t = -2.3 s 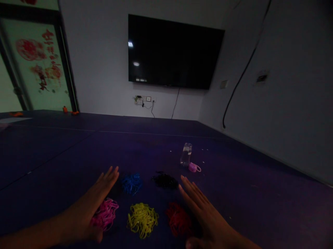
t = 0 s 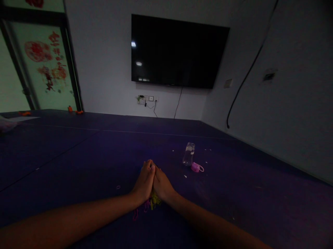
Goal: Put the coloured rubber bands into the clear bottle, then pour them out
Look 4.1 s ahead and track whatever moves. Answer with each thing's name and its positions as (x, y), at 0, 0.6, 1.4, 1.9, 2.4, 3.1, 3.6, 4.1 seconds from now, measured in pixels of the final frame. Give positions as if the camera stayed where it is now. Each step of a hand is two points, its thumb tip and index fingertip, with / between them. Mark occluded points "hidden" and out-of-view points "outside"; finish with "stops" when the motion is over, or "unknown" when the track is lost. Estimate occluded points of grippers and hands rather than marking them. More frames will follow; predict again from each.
clear plastic bottle: (188, 154) (188, 154) (188, 154) (188, 154) (188, 154) (188, 154) (189, 154) (143, 163)
pile of coloured rubber bands: (152, 199) (144, 192) (153, 189) (153, 187) (154, 183) (155, 185) (155, 184) (147, 186)
left hand: (152, 169)/(151, 160) (139, 168)/(139, 160) (149, 176)/(149, 163) (155, 180)/(158, 168) (152, 198)/(148, 164) (155, 200)/(155, 169) (156, 199)/(154, 166) (140, 170)/(139, 156)
right hand: (149, 169)/(146, 161) (132, 209)/(137, 171) (155, 176)/(153, 163) (153, 169)/(149, 161) (166, 171)/(162, 165) (170, 170)/(167, 160) (187, 150)/(196, 146) (141, 168)/(144, 157)

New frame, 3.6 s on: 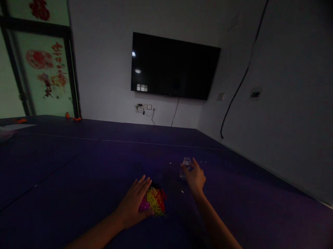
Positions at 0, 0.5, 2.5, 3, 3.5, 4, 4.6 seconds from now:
clear plastic bottle: (185, 167) (142, 178) (137, 174) (142, 179) stops
pile of coloured rubber bands: (153, 201) (144, 206) stops
left hand: (154, 216)/(152, 181) (139, 185)/(138, 171) (136, 181)/(139, 171) (137, 186)/(143, 173) stops
right hand: (183, 164)/(192, 159) (140, 184)/(143, 172) (161, 155)/(157, 164) (163, 155)/(159, 165) (162, 156)/(156, 165) unknown

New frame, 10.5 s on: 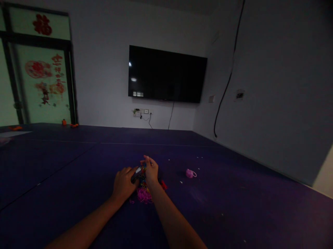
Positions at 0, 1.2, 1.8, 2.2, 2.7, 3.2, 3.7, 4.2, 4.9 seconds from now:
clear plastic bottle: (137, 173) (138, 172) (137, 172) (137, 171) (136, 170) (134, 170) (123, 163) stops
pile of coloured rubber bands: (145, 193) (145, 193) (145, 193) (145, 193) (145, 193) (145, 193) (145, 193) (143, 193) (154, 188)
left hand: (136, 179)/(138, 169) (135, 178)/(138, 169) (136, 177)/(137, 168) (135, 176)/(137, 167) (136, 175)/(135, 166) (137, 173)/(135, 165) (129, 165)/(125, 162) stops
right hand: (147, 156)/(143, 157) (146, 162)/(150, 154) (152, 159)/(155, 153) (146, 161)/(154, 152) (147, 161)/(148, 153) (145, 161)/(140, 163) (150, 160)/(143, 158) (134, 174)/(134, 176) (124, 203)/(127, 186)

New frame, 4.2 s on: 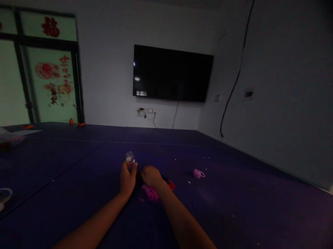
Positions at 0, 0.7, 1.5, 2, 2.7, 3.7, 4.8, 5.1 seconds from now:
clear plastic bottle: (130, 162) (131, 161) (136, 163) (136, 162) (136, 163) (138, 164) (143, 168) (146, 170)
pile of coloured rubber bands: (152, 192) (163, 188) (153, 183) (155, 190) (151, 189) (151, 188) (156, 190) (156, 190)
left hand: (136, 163)/(132, 162) (137, 163)/(134, 162) (141, 165)/(137, 162) (142, 166)/(138, 162) (142, 166)/(138, 162) (144, 167)/(140, 163) (145, 171)/(144, 164) (145, 175)/(147, 166)
right hand: (142, 173)/(141, 175) (133, 201)/(135, 184) (140, 188)/(146, 171) (146, 184)/(147, 176) (148, 177)/(153, 170) (154, 179)/(149, 180) unknown

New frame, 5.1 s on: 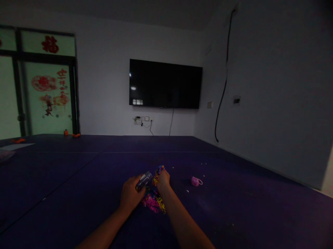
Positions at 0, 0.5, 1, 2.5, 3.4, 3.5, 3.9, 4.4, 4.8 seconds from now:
clear plastic bottle: (144, 181) (145, 186) (147, 187) (147, 187) (146, 187) (147, 187) (145, 186) stops
left hand: (143, 187)/(145, 176) (143, 191)/(147, 181) (144, 193)/(148, 182) (145, 191)/(147, 179) (145, 191)/(148, 180) (145, 191)/(147, 181) (144, 191)/(147, 180) stops
right hand: (163, 163)/(160, 171) (165, 165)/(163, 172) (166, 163)/(163, 171) (164, 167)/(161, 173) (160, 166)/(159, 174) (160, 166)/(159, 174) (158, 167)/(158, 175) (154, 168)/(153, 169) (152, 170)/(151, 168)

